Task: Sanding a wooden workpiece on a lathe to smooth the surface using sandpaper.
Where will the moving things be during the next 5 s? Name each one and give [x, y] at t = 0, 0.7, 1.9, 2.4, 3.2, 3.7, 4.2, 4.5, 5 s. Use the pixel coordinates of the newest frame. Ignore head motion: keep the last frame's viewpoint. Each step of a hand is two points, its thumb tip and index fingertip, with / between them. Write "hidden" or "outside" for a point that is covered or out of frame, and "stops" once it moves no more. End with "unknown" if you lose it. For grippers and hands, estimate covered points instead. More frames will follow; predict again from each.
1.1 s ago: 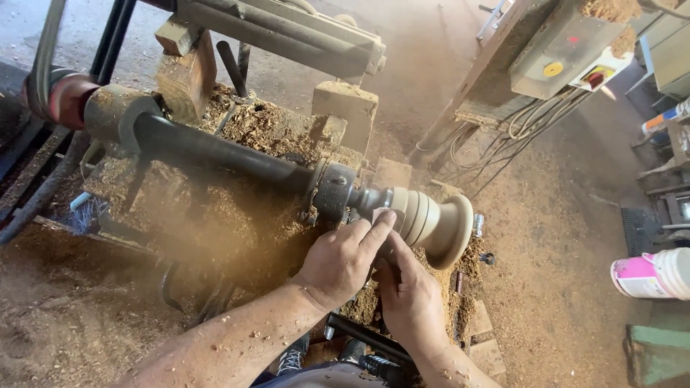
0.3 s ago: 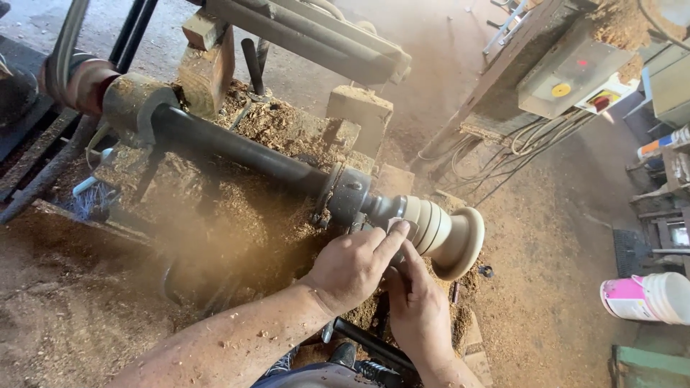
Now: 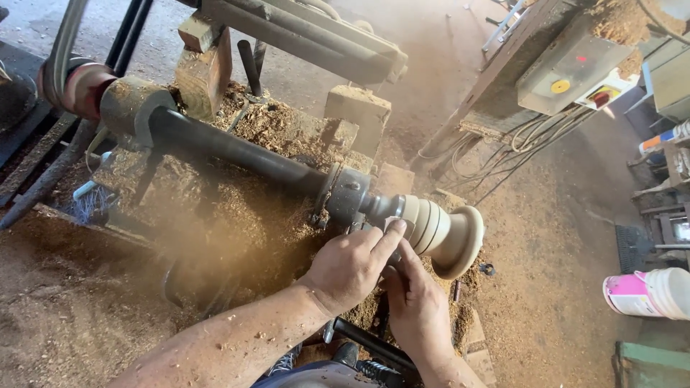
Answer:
folded piece of sandpaper: [395, 236] [394, 241] [401, 225] [407, 227] [425, 223] [428, 226] [432, 235] [422, 225] [418, 215]
left hand: [383, 246]/[401, 222] [385, 249]/[396, 226] [386, 339]/[403, 288] [389, 340]/[405, 283] [396, 339]/[412, 287] [395, 337]/[412, 284] [397, 340]/[415, 291] [403, 337]/[420, 296] [404, 341]/[421, 304]
right hand: [390, 275]/[398, 235] [394, 278]/[414, 238] [405, 231]/[391, 207] [406, 231]/[394, 209] [428, 228]/[412, 210] [423, 237]/[415, 215] [429, 250]/[412, 209] [430, 228]/[414, 216] [429, 223]/[404, 204]

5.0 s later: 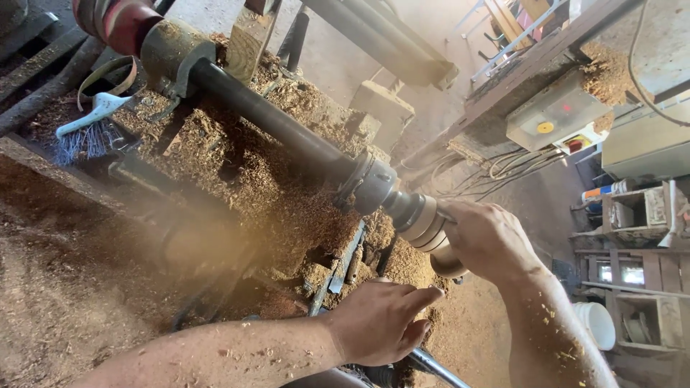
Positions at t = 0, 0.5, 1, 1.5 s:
folded piece of sandpaper: [445, 216] [454, 220] [460, 230] [454, 325]
left hand: [426, 325]/[443, 295] [425, 326]/[452, 301] [430, 326]/[454, 300] [439, 336]/[453, 303]
right hand: [456, 224]/[432, 203] [447, 219]/[440, 206] [457, 231]/[446, 214] [455, 334]/[462, 309]

